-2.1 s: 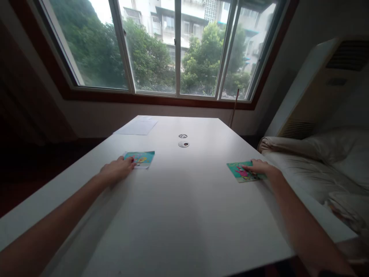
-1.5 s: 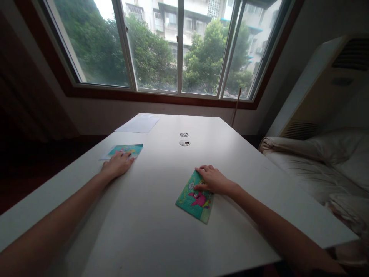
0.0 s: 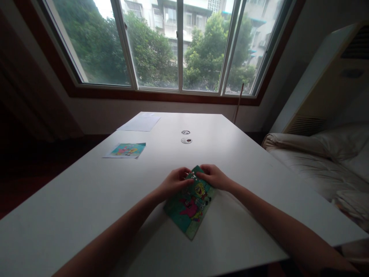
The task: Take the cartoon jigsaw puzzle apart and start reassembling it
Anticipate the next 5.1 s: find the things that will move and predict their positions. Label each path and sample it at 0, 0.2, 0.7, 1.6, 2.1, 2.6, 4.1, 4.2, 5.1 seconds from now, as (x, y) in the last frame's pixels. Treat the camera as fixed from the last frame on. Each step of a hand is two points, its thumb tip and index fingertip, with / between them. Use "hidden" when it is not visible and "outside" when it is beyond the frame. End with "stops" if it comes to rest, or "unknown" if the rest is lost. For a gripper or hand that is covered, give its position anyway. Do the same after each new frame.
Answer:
cartoon jigsaw puzzle: (190, 202) (190, 206) (190, 208) (190, 208) (190, 208) (190, 208) (190, 208) (190, 208) (194, 210)
teal corner puzzle piece: (197, 168) (197, 166) (195, 169) (197, 166) (194, 171) (194, 170) (206, 172) stops
left hand: (194, 180)/(194, 177) (195, 183)/(195, 182) (193, 173)/(192, 172) (192, 172)/(191, 170) (192, 169)/(191, 171) (193, 170)/(190, 169) (192, 180)/(195, 178) (194, 183)/(196, 180) (197, 196)/(200, 191)
right hand: (196, 174)/(196, 176) (195, 170)/(196, 174) (193, 174)/(193, 177) (198, 166)/(198, 170) (194, 172)/(195, 171) (194, 173)/(195, 170) (205, 171)/(202, 171) (205, 178)/(201, 175) (215, 181)/(209, 179)

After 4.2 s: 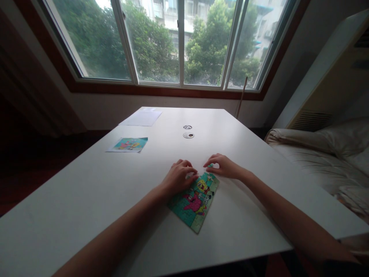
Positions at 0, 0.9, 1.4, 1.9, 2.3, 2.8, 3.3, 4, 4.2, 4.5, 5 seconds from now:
cartoon jigsaw puzzle: (194, 201) (197, 202) (196, 205) (196, 207) (196, 207) (196, 207) (196, 211) stops
left hand: (197, 176)/(199, 174) (200, 189)/(203, 184) (199, 183)/(199, 181) (197, 170)/(196, 171) (190, 165)/(189, 168) (188, 167)/(187, 167) (197, 191)/(195, 183) (197, 189)/(199, 180) (199, 173)/(198, 174) (199, 170)/(197, 172) (186, 166)/(185, 168)
right hand: (207, 171)/(203, 169) (218, 174)/(211, 172) (214, 176)/(214, 172) (202, 170)/(202, 167) (206, 168)/(205, 166) (206, 186)/(202, 177) (208, 187)/(203, 180) (208, 173)/(206, 169) (202, 172)/(201, 168) (201, 171)/(199, 167) (210, 168)/(208, 167)

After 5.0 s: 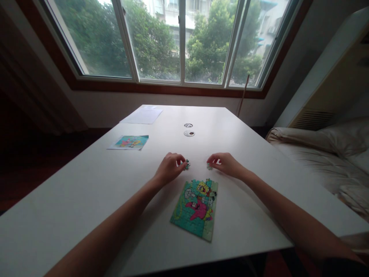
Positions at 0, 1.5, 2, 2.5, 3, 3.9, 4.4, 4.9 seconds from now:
left hand: (186, 163)/(185, 165) (197, 183)/(197, 179) (195, 166)/(194, 169) (193, 165)/(192, 168) (196, 168)/(194, 170) (190, 162)/(190, 166) (189, 173)/(186, 173) (192, 190)/(192, 183)
right hand: (210, 165)/(208, 164) (203, 171)/(204, 167) (199, 165)/(198, 161) (200, 163)/(199, 159) (197, 173)/(196, 163) (204, 165)/(201, 164) (204, 176)/(204, 173) (202, 191)/(201, 182)

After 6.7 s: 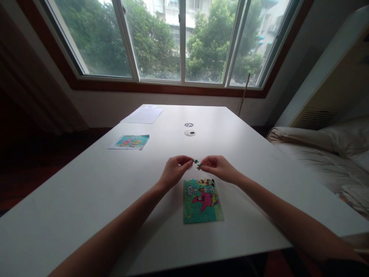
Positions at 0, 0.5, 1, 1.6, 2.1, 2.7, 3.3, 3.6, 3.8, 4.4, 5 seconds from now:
left hand: (194, 163)/(194, 163) (200, 167)/(199, 168) (190, 161)/(190, 163) (192, 171)/(192, 171) (199, 192)/(198, 182) (198, 192)/(197, 181) (198, 189)/(194, 185) (197, 189)/(195, 185) (198, 186)/(196, 183) (198, 187)/(193, 183) (199, 181)/(197, 178)
right hand: (201, 168)/(201, 167) (200, 167)/(203, 165) (209, 162)/(209, 160) (210, 185)/(209, 176) (211, 196)/(206, 179) (212, 197)/(207, 181) (210, 189)/(208, 187) (206, 184)/(206, 185) (208, 186)/(206, 185) (208, 182)/(205, 181) (204, 168)/(206, 172)

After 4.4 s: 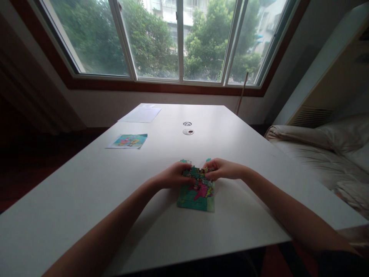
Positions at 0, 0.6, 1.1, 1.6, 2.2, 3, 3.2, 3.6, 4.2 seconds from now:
left hand: (196, 183)/(192, 180) (197, 177)/(196, 175) (194, 163)/(194, 163) (198, 162)/(196, 162) (197, 163)/(194, 164) (194, 160)/(191, 161) (197, 162)/(193, 163) (200, 165)/(196, 164) (197, 161)/(193, 160)
right hand: (206, 178)/(203, 178) (202, 164)/(205, 169) (202, 163)/(204, 167) (201, 164)/(203, 167) (201, 163)/(206, 167) (201, 157)/(205, 163) (198, 161)/(202, 163) (197, 162)/(200, 162) (203, 153)/(204, 157)

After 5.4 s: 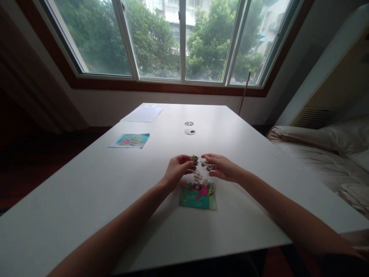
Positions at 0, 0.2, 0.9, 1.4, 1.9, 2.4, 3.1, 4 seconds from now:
left hand: (196, 162)/(192, 161) (196, 162)/(192, 161) (202, 168)/(198, 165) (200, 163)/(196, 162) (199, 161)/(194, 159) (201, 164)/(196, 163) (202, 167)/(200, 162) (194, 163)/(196, 160)
right hand: (203, 157)/(202, 158) (204, 163)/(202, 157) (202, 169)/(202, 158) (200, 169)/(200, 161) (203, 164)/(202, 159) (203, 162)/(204, 157) (201, 163)/(201, 159) (205, 164)/(203, 162)

